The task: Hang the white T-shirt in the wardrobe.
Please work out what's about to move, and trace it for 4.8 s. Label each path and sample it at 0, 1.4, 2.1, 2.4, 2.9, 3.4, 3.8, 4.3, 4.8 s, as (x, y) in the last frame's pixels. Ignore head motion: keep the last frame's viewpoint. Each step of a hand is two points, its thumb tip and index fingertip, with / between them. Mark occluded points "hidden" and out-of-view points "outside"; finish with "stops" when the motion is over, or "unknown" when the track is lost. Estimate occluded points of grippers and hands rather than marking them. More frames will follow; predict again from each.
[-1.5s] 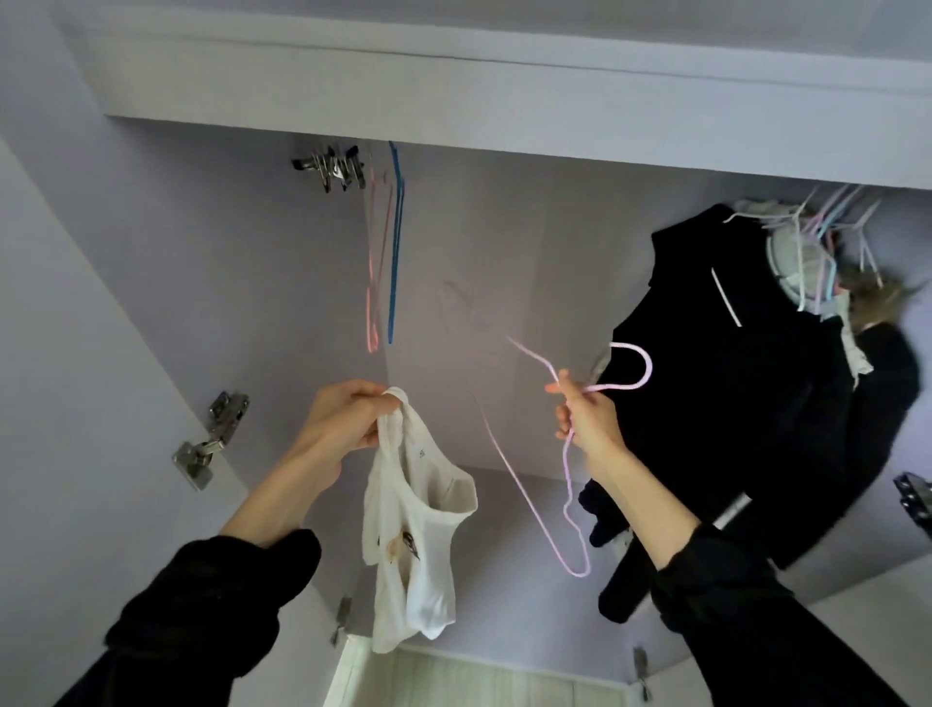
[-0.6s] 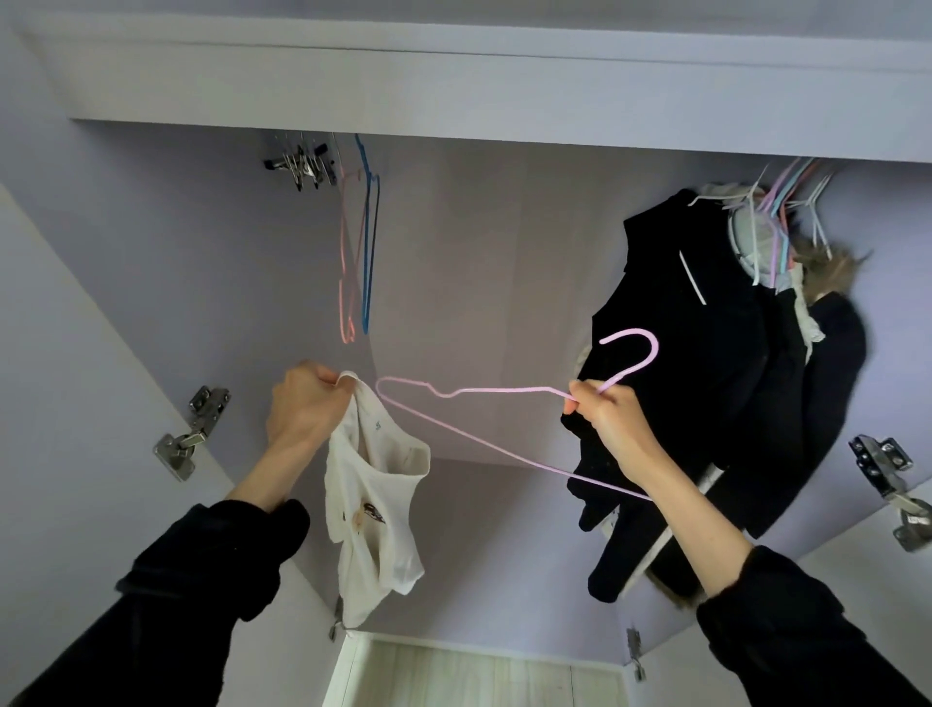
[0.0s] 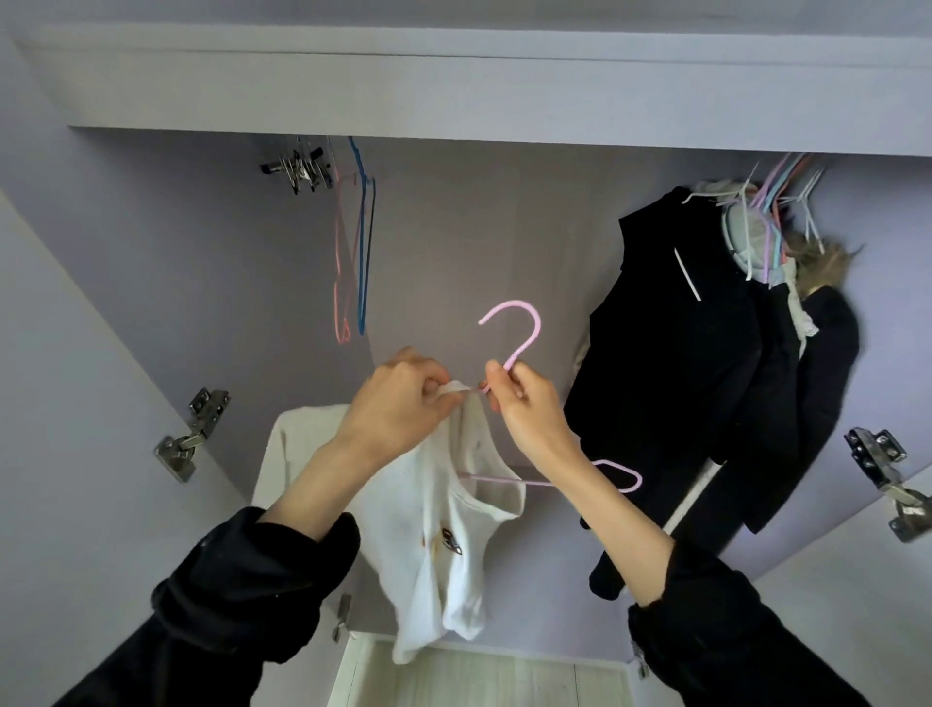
white T-shirt with three bears: (415, 532) (395, 466) (442, 495) (455, 492) (453, 514) (484, 511) (492, 511) (538, 540) (623, 522)
light pink hanger: (492, 415) (417, 321) (420, 373) (435, 364) (445, 369) (524, 359) (517, 363) (545, 387) (656, 338)
left hand: (460, 383)/(450, 382) (351, 288)/(365, 293) (363, 369)/(370, 372) (380, 356)/(394, 356) (391, 361)/(405, 360) (356, 372)/(367, 370) (390, 392)/(403, 378) (450, 380)/(459, 381) (534, 256)/(618, 159)
right hand: (490, 363)/(487, 395) (477, 450)/(469, 425) (543, 409)/(557, 423) (532, 422)/(531, 417) (457, 373)/(457, 388) (537, 359)/(523, 373) (531, 359)/(512, 365) (546, 387)/(533, 402) (632, 356)/(619, 324)

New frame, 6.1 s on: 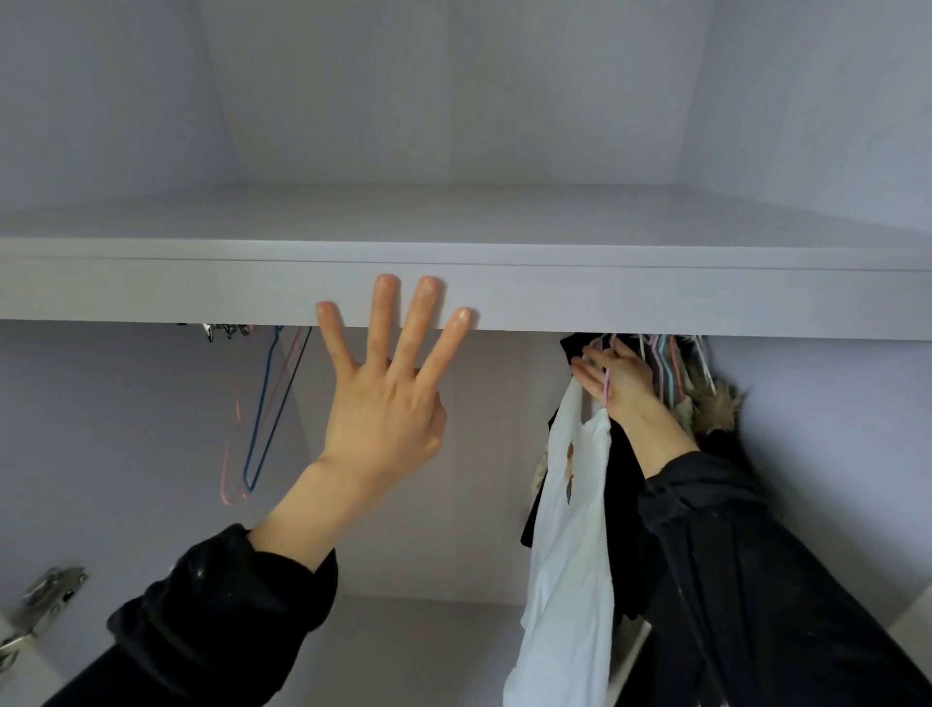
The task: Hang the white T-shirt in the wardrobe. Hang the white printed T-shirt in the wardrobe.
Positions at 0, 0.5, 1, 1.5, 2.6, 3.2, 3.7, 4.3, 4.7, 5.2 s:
white T-shirt with three bears: (568, 561) (615, 551) stops
light pink hanger: (606, 386) (645, 365) (645, 365) hidden hidden hidden hidden hidden hidden hidden
left hand: (414, 384)/(457, 294) (407, 425)/(450, 324) outside unknown
right hand: (597, 347)/(599, 340) (624, 421)/(627, 389) outside/(221, 659) unknown

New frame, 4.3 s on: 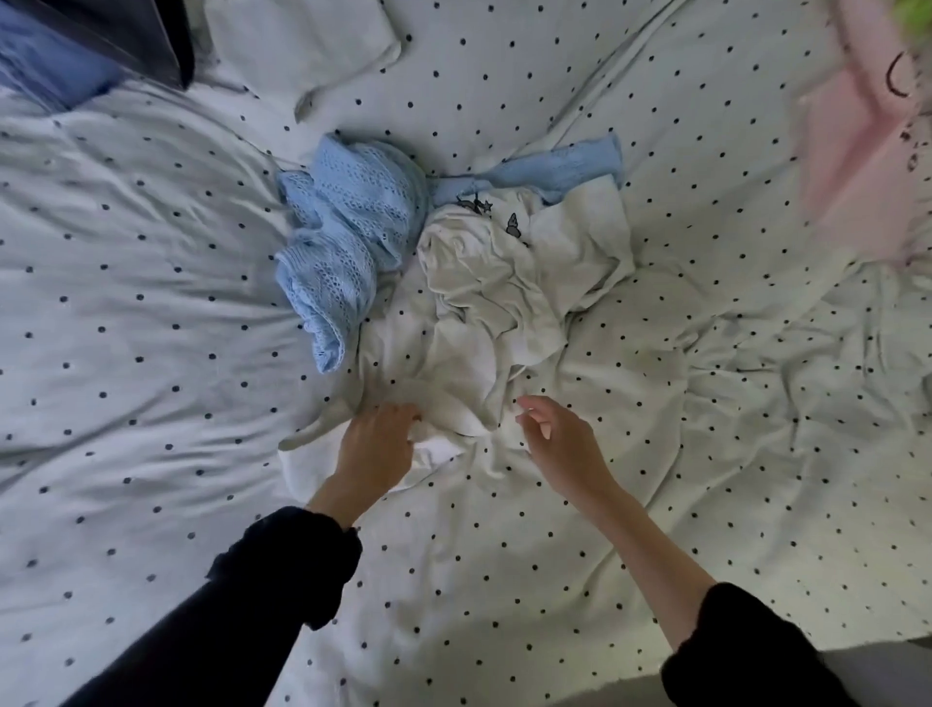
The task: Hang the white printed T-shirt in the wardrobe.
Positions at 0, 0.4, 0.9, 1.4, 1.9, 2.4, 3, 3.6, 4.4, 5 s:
white T-shirt with black and pink print: (473, 321) (474, 332) (479, 339) (501, 364) (501, 392) outside hidden hidden hidden hidden
left hand: (408, 431)/(417, 405) (417, 411)/(423, 395) (430, 400)/(425, 418) (492, 423)/(477, 427) (416, 335)/(416, 344) unknown
right hand: (526, 413)/(512, 400) (482, 380)/(497, 356) (478, 415)/(501, 431) (558, 396)/(575, 380) (622, 363)/(618, 369) unknown

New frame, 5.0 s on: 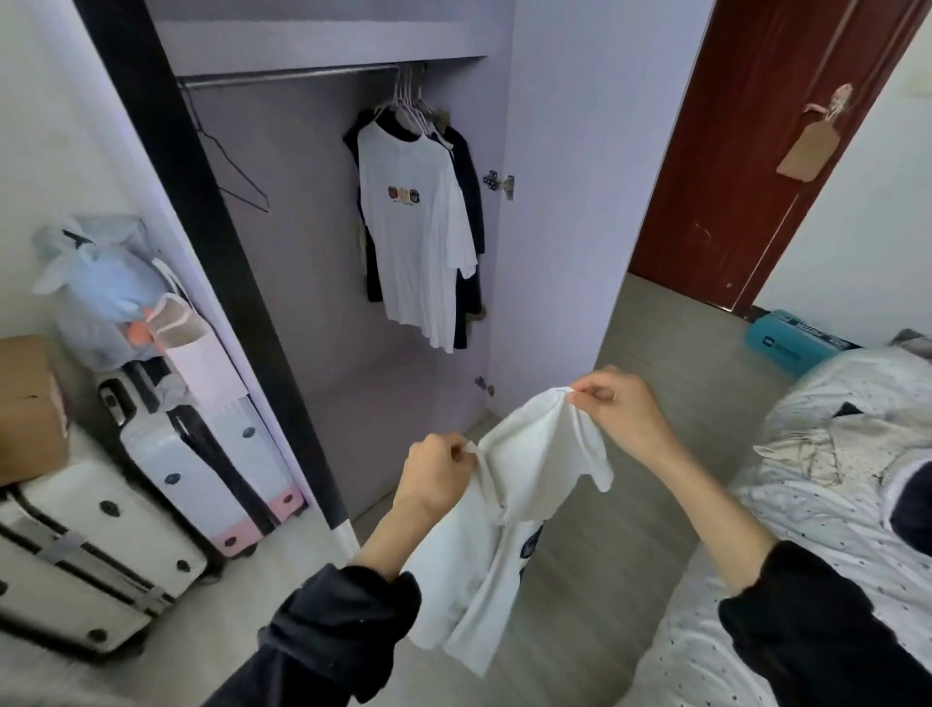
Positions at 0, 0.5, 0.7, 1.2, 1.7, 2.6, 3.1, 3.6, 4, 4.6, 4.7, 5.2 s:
white T-shirt with black and pink print: (502, 518) (533, 357) (546, 312) (493, 255) (439, 218) (426, 226) (424, 220) (414, 203) (395, 237) (421, 243) (423, 242) (444, 226)
left hand: (456, 453)/(457, 467) (479, 317)/(477, 319) (524, 272)/(516, 272) (466, 189)/(474, 191) (382, 172)/(391, 165) (358, 175)/(366, 182) (366, 177)/(374, 175) (359, 147)/(376, 138) (351, 143)/(364, 137) (344, 192)/(361, 178) (345, 209)/(358, 199) (404, 205)/(408, 200)
right hand: (570, 397)/(565, 399) (554, 262)/(547, 262) (519, 229)/(511, 226) (496, 208)/(477, 196) (432, 175)/(440, 172) (410, 196)/(418, 183) (401, 177)/(398, 179) (413, 254)/(401, 255) (412, 282)/(414, 293) (419, 210)/(418, 219) (421, 192)/(418, 199) (405, 158)/(403, 165)

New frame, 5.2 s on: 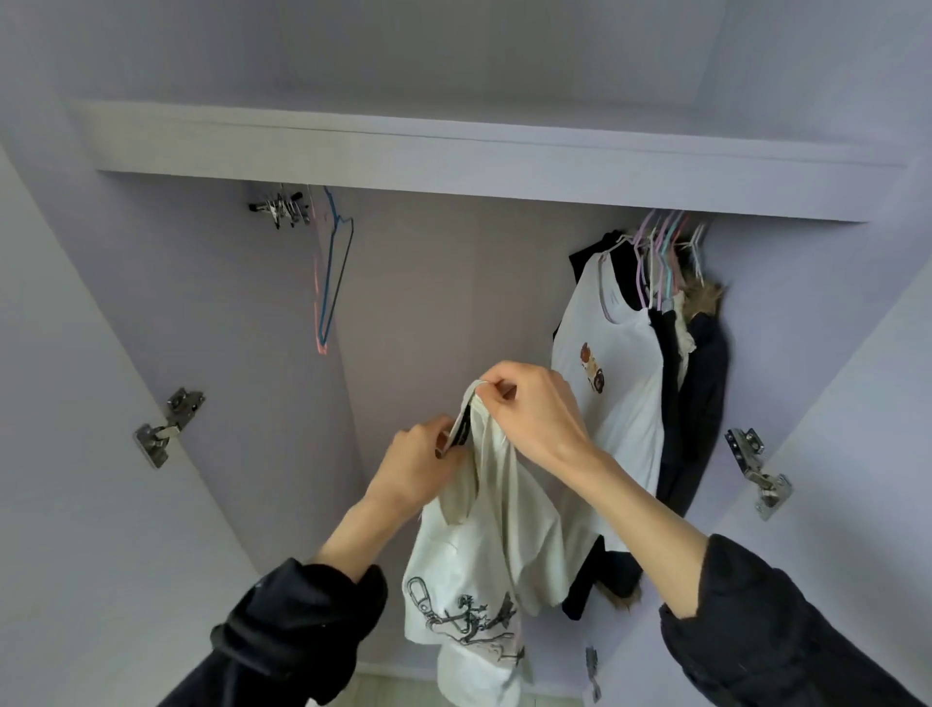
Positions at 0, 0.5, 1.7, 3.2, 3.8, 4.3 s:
white T-shirt with black and pink print: (481, 547) (455, 540) (236, 465) (383, 525) (398, 480) (405, 492)
blue hanger: (335, 270) (335, 270) (330, 271) (525, 433) (489, 425) (483, 413)
left hand: (461, 445)/(454, 450) (375, 435)/(386, 433) (218, 360)/(218, 344) (341, 391)/(346, 406) (439, 367)/(437, 369) (430, 372)/(421, 373)
right hand: (483, 381)/(475, 391) (555, 360)/(547, 364) (323, 307)/(315, 307) (508, 393)/(528, 422) (490, 347)/(488, 394) (496, 334)/(469, 361)

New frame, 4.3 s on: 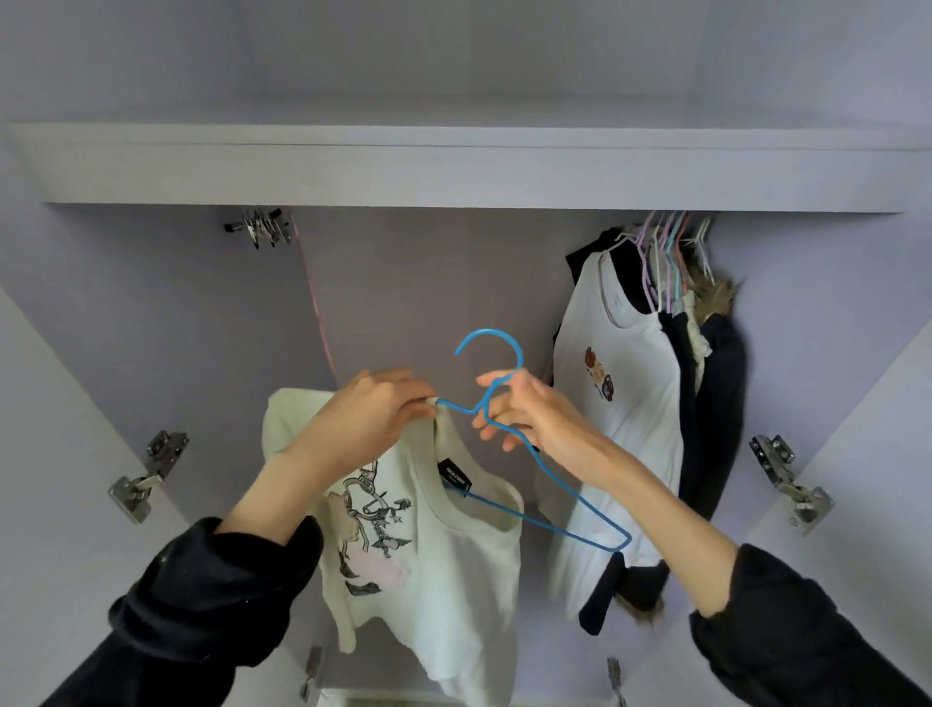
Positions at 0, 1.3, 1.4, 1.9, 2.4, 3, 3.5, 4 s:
white T-shirt with black and pink print: (415, 539) (458, 515) (462, 514) (462, 536) (443, 527) (398, 505) (426, 490) (441, 496)
blue hanger: (495, 445) (409, 385) (413, 387) (443, 395) (400, 364) (384, 346) (392, 311) (409, 325)
left hand: (434, 402)/(424, 403) (359, 400)/(375, 382) (351, 407)/(377, 381) (394, 396)/(416, 379) (349, 367)/(361, 353) (335, 352)/(348, 333) (344, 324)/(347, 312) (336, 336)/(338, 336)
right hand: (506, 360)/(476, 388) (586, 402)/(574, 395) (587, 396)/(579, 394) (556, 409)/(596, 400) (537, 399)/(541, 409) (479, 378)/(478, 388) (504, 321)/(517, 325) (570, 369)/(557, 372)

